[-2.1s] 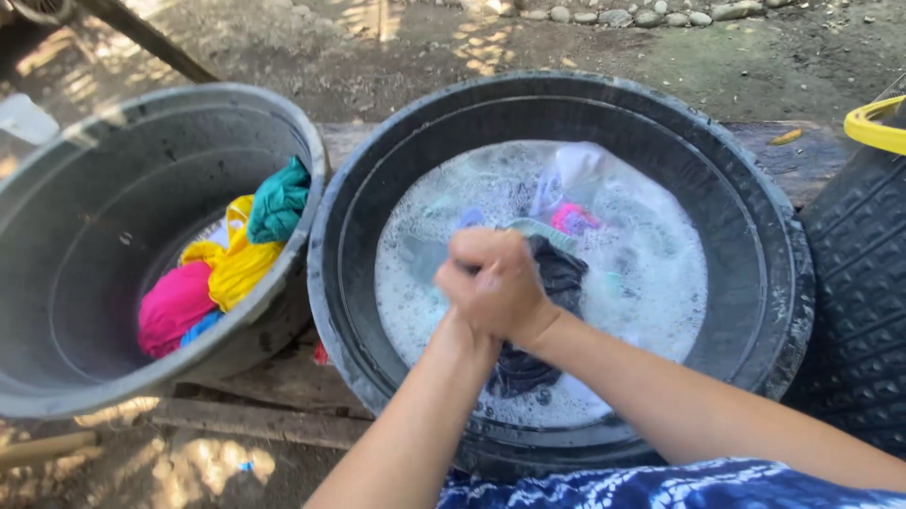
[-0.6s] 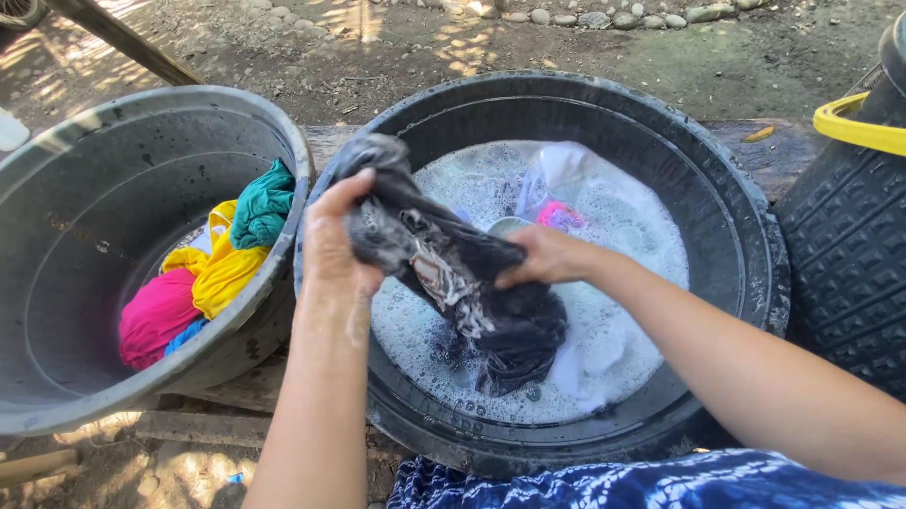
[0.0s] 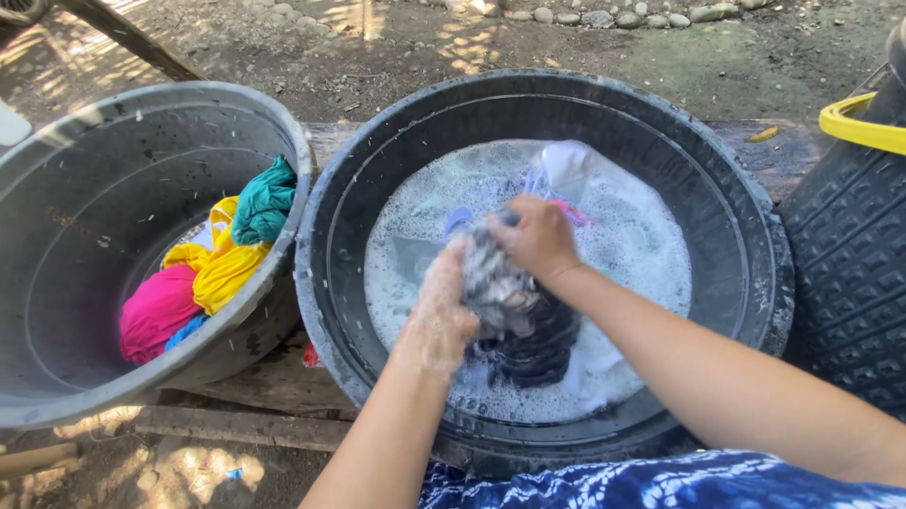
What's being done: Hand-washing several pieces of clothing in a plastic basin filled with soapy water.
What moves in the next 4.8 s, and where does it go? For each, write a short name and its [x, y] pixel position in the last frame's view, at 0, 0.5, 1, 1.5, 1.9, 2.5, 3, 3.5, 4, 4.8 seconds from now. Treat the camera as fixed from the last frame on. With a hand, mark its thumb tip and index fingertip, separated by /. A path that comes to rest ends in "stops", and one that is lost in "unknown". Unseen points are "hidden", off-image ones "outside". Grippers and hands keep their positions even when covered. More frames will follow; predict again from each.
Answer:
dark gray printed garment: [517, 304] [491, 289] [512, 282] [509, 286] [522, 294] [512, 288] [517, 289] [510, 267] [516, 284] [526, 266]
left hand: [454, 225]/[484, 226] [391, 180]/[406, 193] [467, 199]/[484, 204] [467, 208]/[479, 201] [494, 226]/[485, 218] [482, 222]/[483, 203] [495, 232]/[488, 225] [390, 226]/[396, 228] [476, 205]/[458, 198] [476, 235]/[457, 239]
right hand: [487, 220]/[502, 224] [496, 254]/[491, 235] [490, 191]/[504, 194] [503, 205]/[506, 203] [498, 213]/[497, 211] [507, 209]/[497, 208] [522, 214]/[513, 202] [612, 182]/[617, 167] [515, 240]/[506, 203] [558, 176]/[535, 169]

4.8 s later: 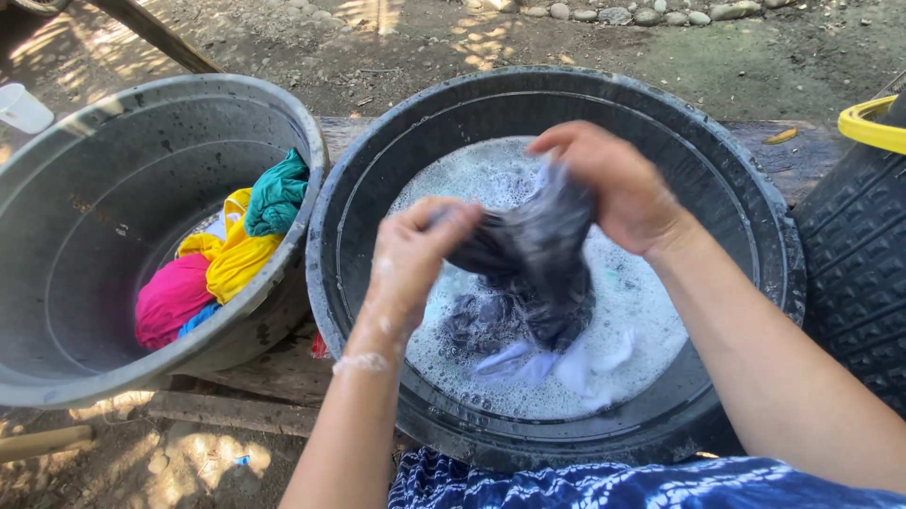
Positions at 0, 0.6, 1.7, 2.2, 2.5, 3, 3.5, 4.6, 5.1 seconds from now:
dark gray printed garment: [532, 263] [549, 282] [448, 250] [489, 268] [488, 284] [526, 255] [489, 286] [504, 291] [549, 290]
left hand: [482, 231]/[464, 235] [472, 238]/[489, 240] [333, 129]/[355, 134] [439, 190]/[449, 192] [443, 227]/[471, 231] [483, 232]/[502, 237] [481, 229]/[484, 238] [424, 215]/[423, 215] [443, 252]/[456, 256]
right hand: [566, 172]/[543, 165] [452, 254]/[469, 259] [507, 206]/[502, 210] [522, 240]/[516, 199] [457, 259]/[447, 227] [451, 253]/[468, 253] [482, 189]/[487, 186] [481, 268]/[475, 230] [413, 270]/[416, 278]

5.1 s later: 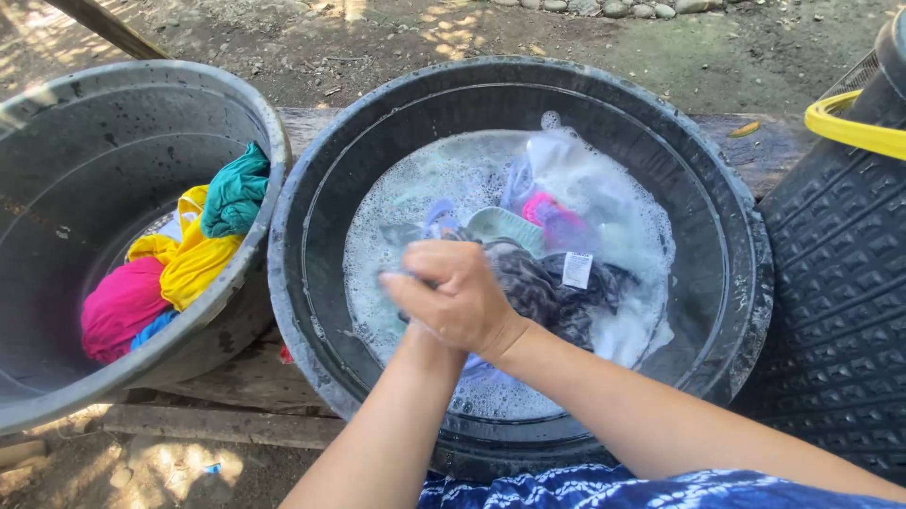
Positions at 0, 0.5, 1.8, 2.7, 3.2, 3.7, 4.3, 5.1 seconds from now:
dark gray printed garment: [538, 290] [555, 296] [514, 302] [468, 262] [524, 289] [517, 286] [506, 250] [516, 300]
left hand: [429, 251]/[443, 255] [458, 217]/[488, 227] [467, 216]/[488, 221] [415, 163]/[431, 164] [441, 218]/[460, 224] [493, 213]/[507, 238] [461, 227]/[462, 237] [472, 232]/[492, 243]
right hand: [400, 271]/[402, 280] [439, 245]/[451, 252] [465, 220]/[473, 230] [498, 246]/[485, 223] [438, 231]/[451, 231] [494, 224]/[501, 220] [552, 186]/[522, 168] [453, 227]/[468, 233]

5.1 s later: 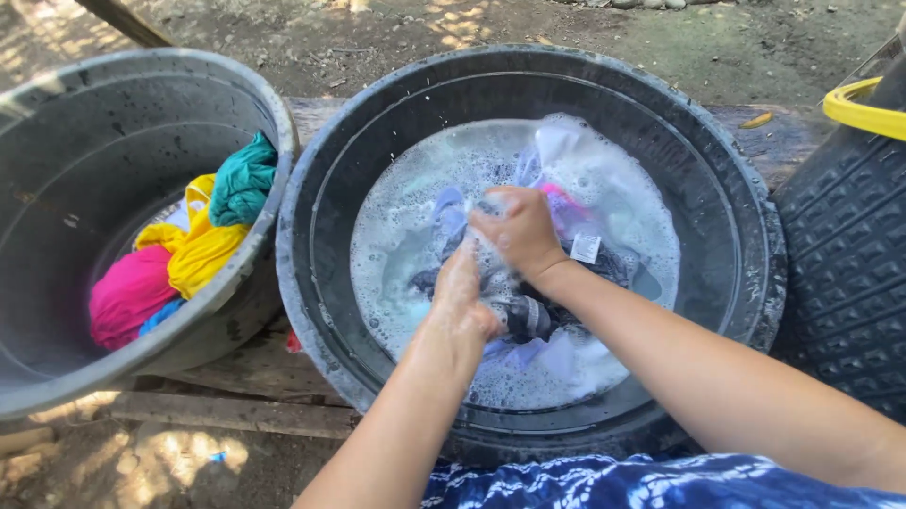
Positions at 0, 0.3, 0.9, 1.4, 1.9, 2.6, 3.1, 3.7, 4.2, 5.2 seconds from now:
dark gray printed garment: [521, 294] [518, 291] [449, 242] [499, 254] [541, 278] [508, 266] [439, 224] [489, 296] [528, 279] [480, 286]
left hand: [476, 226]/[496, 237] [462, 235]/[489, 247] [402, 159]/[414, 145] [453, 224]/[450, 210] [453, 240]/[476, 240] [536, 252]/[530, 250] [352, 129]/[364, 124] [437, 220]/[444, 215] [432, 218]/[457, 217] [446, 198]/[474, 215]
right hand: [457, 221]/[473, 227] [459, 227]/[474, 228] [462, 241]/[448, 239] [507, 162]/[509, 164] [409, 272]/[415, 281] [496, 135]/[516, 165] [510, 228]/[500, 224] [492, 279]/[475, 241] [412, 284]/[412, 273] [484, 190]/[487, 190]

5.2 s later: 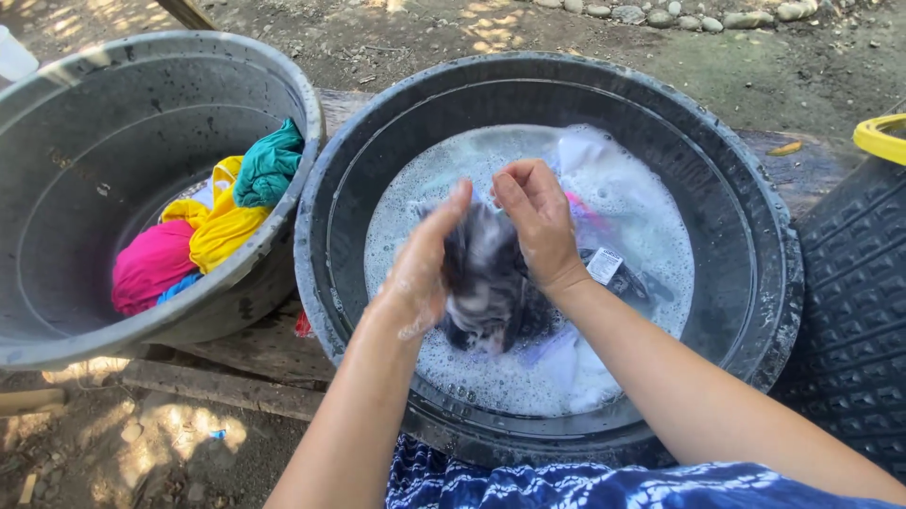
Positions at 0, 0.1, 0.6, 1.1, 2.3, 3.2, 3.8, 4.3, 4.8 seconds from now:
dark gray printed garment: [488, 280] [489, 262] [495, 223] [546, 276] [544, 267] [511, 292] [510, 294] [507, 295] [519, 280]
left hand: [464, 188]/[490, 209] [464, 146]/[484, 175] [397, 135]/[435, 148] [472, 228]/[486, 236] [455, 220]/[471, 223] [492, 254]/[498, 256] [489, 254]/[493, 256] [483, 248]/[490, 251] [514, 268]/[514, 269]
right hand: [502, 185]/[505, 186] [517, 189]/[506, 192] [545, 158]/[505, 132] [441, 260]/[457, 262] [437, 250]/[443, 241] [502, 228]/[495, 229] [486, 246]/[496, 240] [486, 248]/[492, 243] [514, 193]/[499, 211]

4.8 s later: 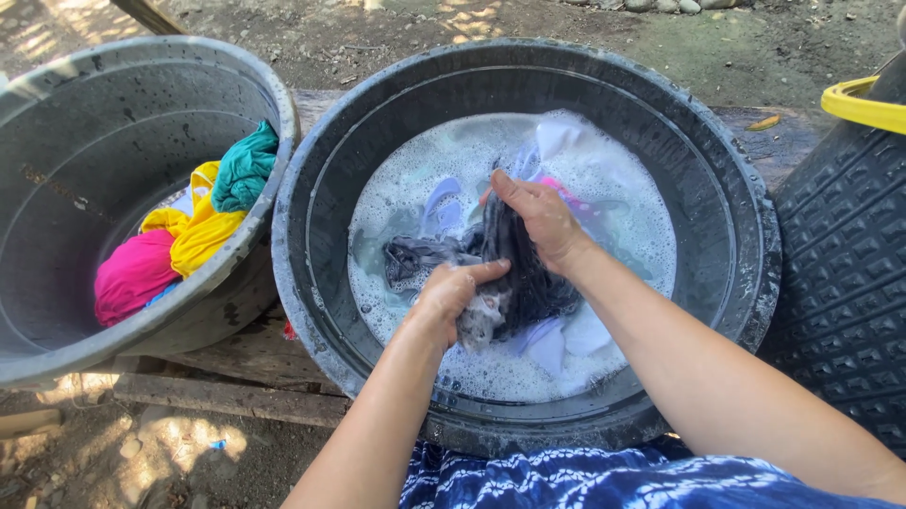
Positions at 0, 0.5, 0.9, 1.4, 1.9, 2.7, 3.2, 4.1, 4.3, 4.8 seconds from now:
dark gray printed garment: [507, 271] [455, 209] [508, 250] [483, 268] [430, 178] [467, 227] [494, 238] [450, 231] [497, 241] [483, 266]
left hand: [500, 260]/[501, 262] [340, 95]/[364, 105] [428, 230]/[437, 237] [437, 194]/[473, 192] [252, 79]/[399, 78] [387, 176]/[416, 181] [461, 207]/[477, 210] [358, 166]/[388, 165] [405, 222]/[437, 244] [430, 182]/[462, 192]
right hand: [495, 185]/[483, 204] [510, 207]/[494, 176] [412, 254]/[429, 248] [453, 177]/[480, 181] [483, 189]/[474, 172] [453, 198]/[445, 166] [413, 258]/[426, 251] [426, 208]/[408, 170] [406, 230]/[428, 236] [470, 203]/[480, 205]

